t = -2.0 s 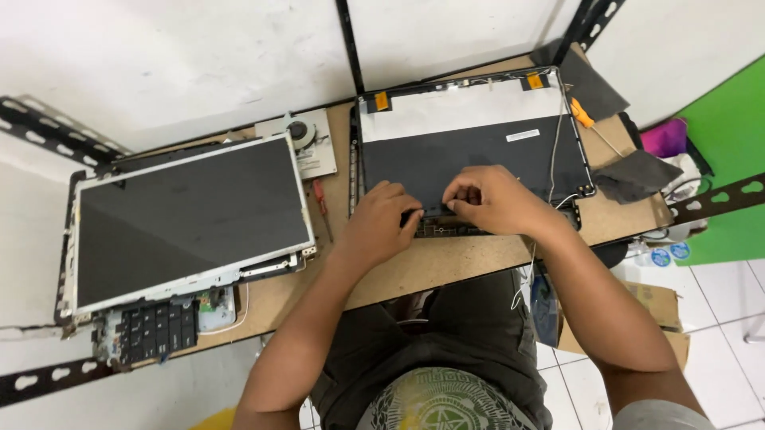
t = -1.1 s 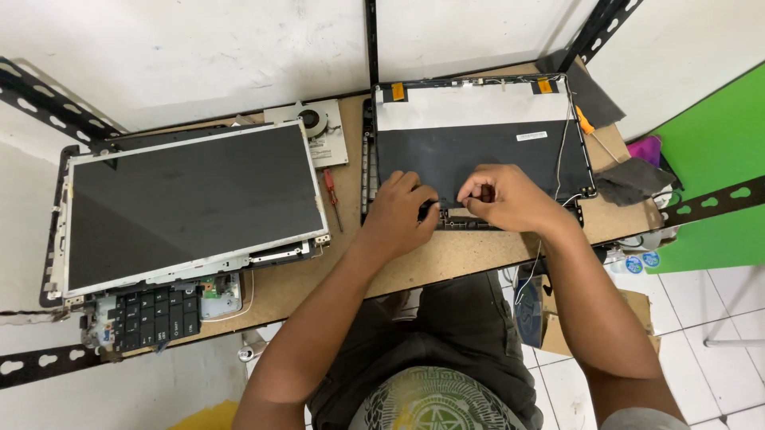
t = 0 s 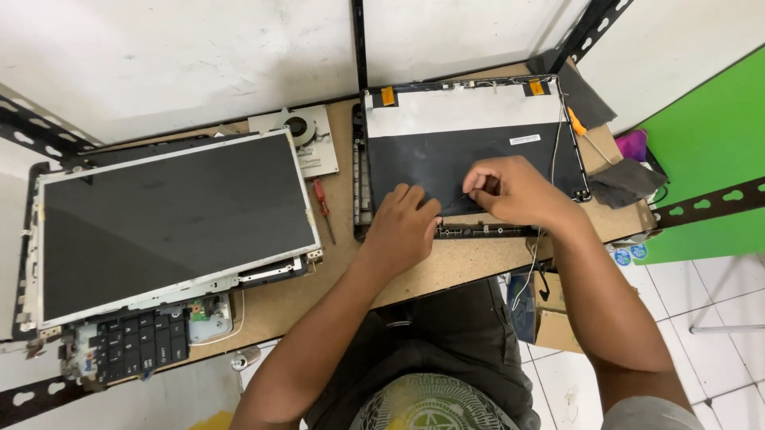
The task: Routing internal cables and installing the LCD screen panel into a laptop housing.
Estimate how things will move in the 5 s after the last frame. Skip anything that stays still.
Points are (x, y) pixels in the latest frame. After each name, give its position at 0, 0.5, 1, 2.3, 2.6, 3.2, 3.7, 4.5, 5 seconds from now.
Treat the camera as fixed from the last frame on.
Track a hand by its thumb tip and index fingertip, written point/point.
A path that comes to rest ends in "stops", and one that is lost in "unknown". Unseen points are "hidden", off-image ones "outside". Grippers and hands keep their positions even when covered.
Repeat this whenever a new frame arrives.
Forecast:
thin black antenna wire: (455, 199) (467, 200) (474, 206) (478, 210) (480, 207) (493, 210) (514, 205) (534, 196) (540, 199)
left hand: (436, 221)/(432, 215) (441, 218)/(441, 204) (433, 221)/(448, 212) (431, 224)/(447, 216) (434, 223)/(449, 219) (458, 225)/(457, 215) (490, 215)/(486, 212) (515, 199)/(510, 210) (518, 199)/(519, 200)
right hand: (475, 195)/(467, 194) (499, 197)/(489, 195) (502, 201)/(494, 202) (511, 208)/(499, 194) (510, 200)/(505, 192) (531, 195)/(523, 186) (536, 200)/(528, 192) (549, 181)/(544, 171) (582, 173)/(585, 161)

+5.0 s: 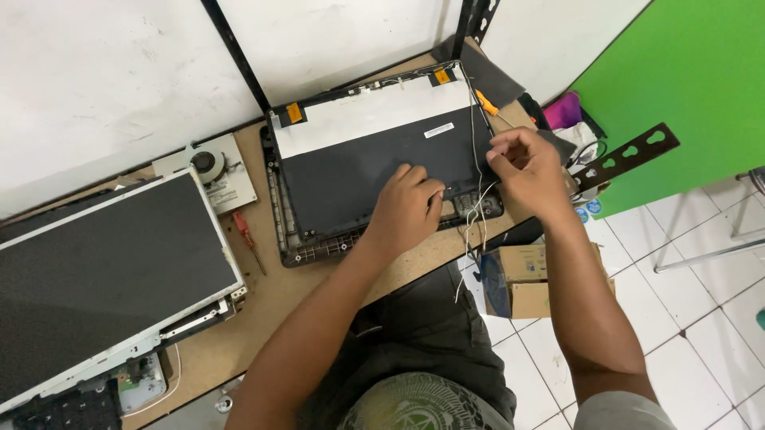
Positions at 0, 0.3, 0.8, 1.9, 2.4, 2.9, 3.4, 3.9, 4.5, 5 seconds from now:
left hand: (437, 192)/(439, 193) (438, 195)/(439, 196) (437, 197)/(439, 198) (435, 197)/(435, 201) (436, 197)/(436, 200) (435, 197)/(432, 207) (434, 197)/(431, 209) (436, 197)/(435, 203) stops
right hand: (491, 156)/(492, 143) (495, 166)/(494, 158) (489, 168)/(487, 160) (485, 120)/(484, 115) (490, 120)/(492, 114) (498, 123)/(490, 116) (496, 123)/(486, 117) (490, 107)/(485, 103) (468, 102)/(486, 112) (477, 108)/(473, 113)

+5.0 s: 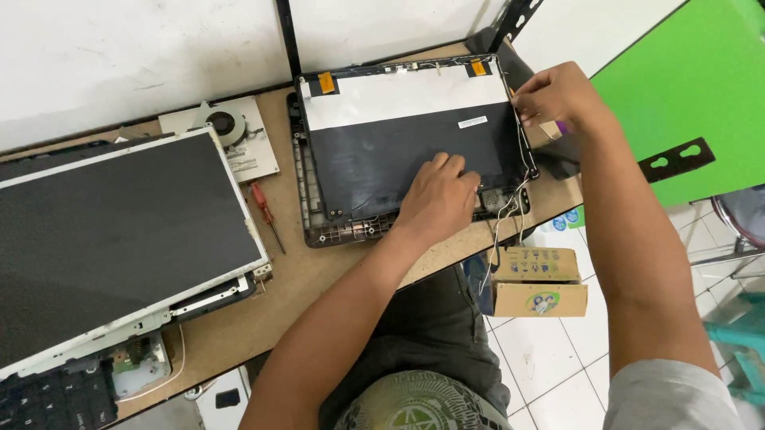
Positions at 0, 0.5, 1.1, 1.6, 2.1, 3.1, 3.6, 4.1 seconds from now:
right hand: (518, 104)/(513, 108) (512, 129)/(519, 122) (525, 138)/(531, 128) (533, 141)/(527, 125) (530, 141)/(523, 130) (531, 155)/(530, 143) (531, 160)/(531, 147) (532, 156)/(530, 138)

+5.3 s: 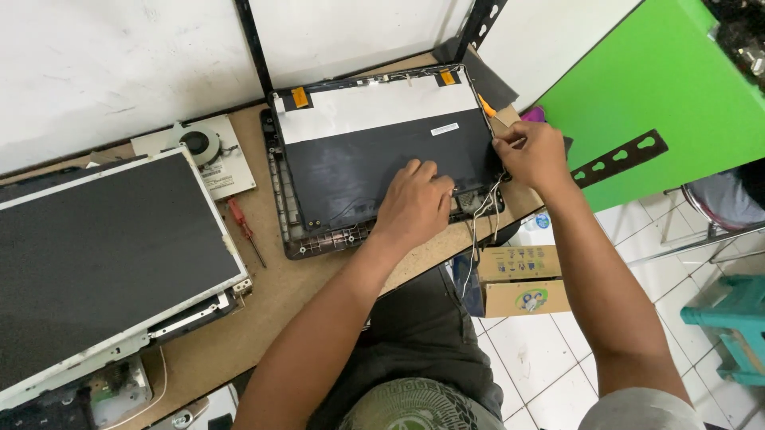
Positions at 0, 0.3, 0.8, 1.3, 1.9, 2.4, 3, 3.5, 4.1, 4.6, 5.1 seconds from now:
bundle of white and grey laptop cables: (491, 196) (491, 195) (490, 196) (490, 195) (490, 194) (489, 194) (490, 194) (490, 195) (490, 196) (480, 175) (474, 189)
right hand: (497, 146)/(499, 139) (499, 132)/(494, 128) (495, 131)/(494, 125) (500, 143)/(495, 128) (508, 159)/(495, 135) (499, 165)/(496, 140) (504, 170)/(493, 141) (511, 179)/(493, 174) (508, 182)/(499, 175) (499, 157)/(498, 148) (495, 176)/(487, 167)

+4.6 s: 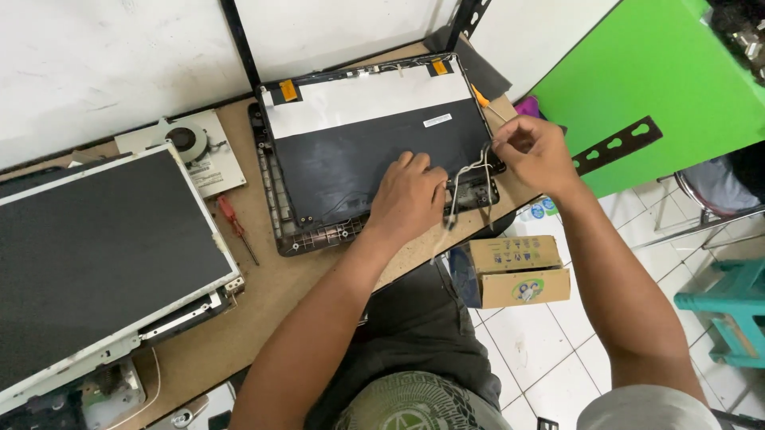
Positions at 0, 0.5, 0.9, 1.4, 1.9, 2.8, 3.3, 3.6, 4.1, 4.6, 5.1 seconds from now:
bundle of white and grey laptop cables: (475, 167) (469, 182) (469, 177) (471, 174) (470, 175) (469, 171) (477, 171) (476, 175) (473, 177) stops
left hand: (438, 183)/(435, 193) (439, 185)/(439, 186) (447, 189)/(445, 186) (453, 182)/(449, 177) (454, 188)/(451, 169) (457, 179)/(464, 158) (450, 176)/(462, 169) (450, 176)/(461, 170) (448, 180)/(459, 173) stops
right hand: (494, 149)/(492, 140) (489, 168)/(481, 159) (487, 158)/(484, 150) (483, 142)/(483, 135) (478, 142)/(483, 131) (491, 164)/(491, 145) (504, 168)/(502, 155) (502, 175)/(501, 163) (504, 142)/(504, 140) (505, 130)/(502, 127) (499, 127)/(492, 125)

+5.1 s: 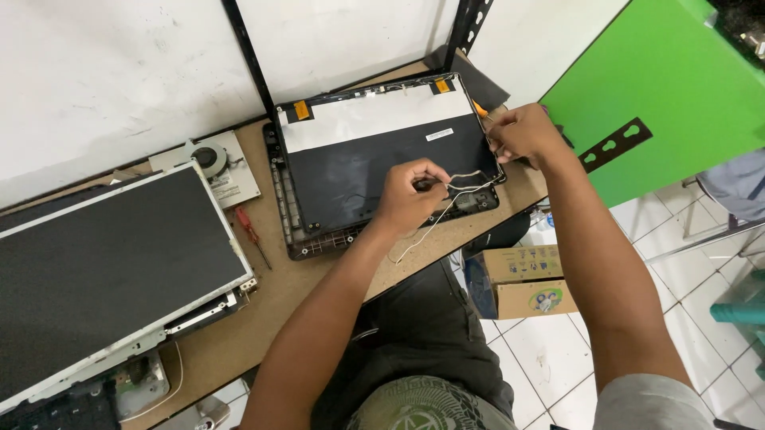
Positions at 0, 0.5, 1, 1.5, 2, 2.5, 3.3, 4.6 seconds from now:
right hand: (493, 135)/(487, 133) (494, 137)/(488, 138) (494, 148)/(492, 138) (498, 155)/(498, 147) (493, 150)/(497, 144) (492, 153)/(496, 148) (508, 165)/(499, 153) (509, 178)/(501, 153)

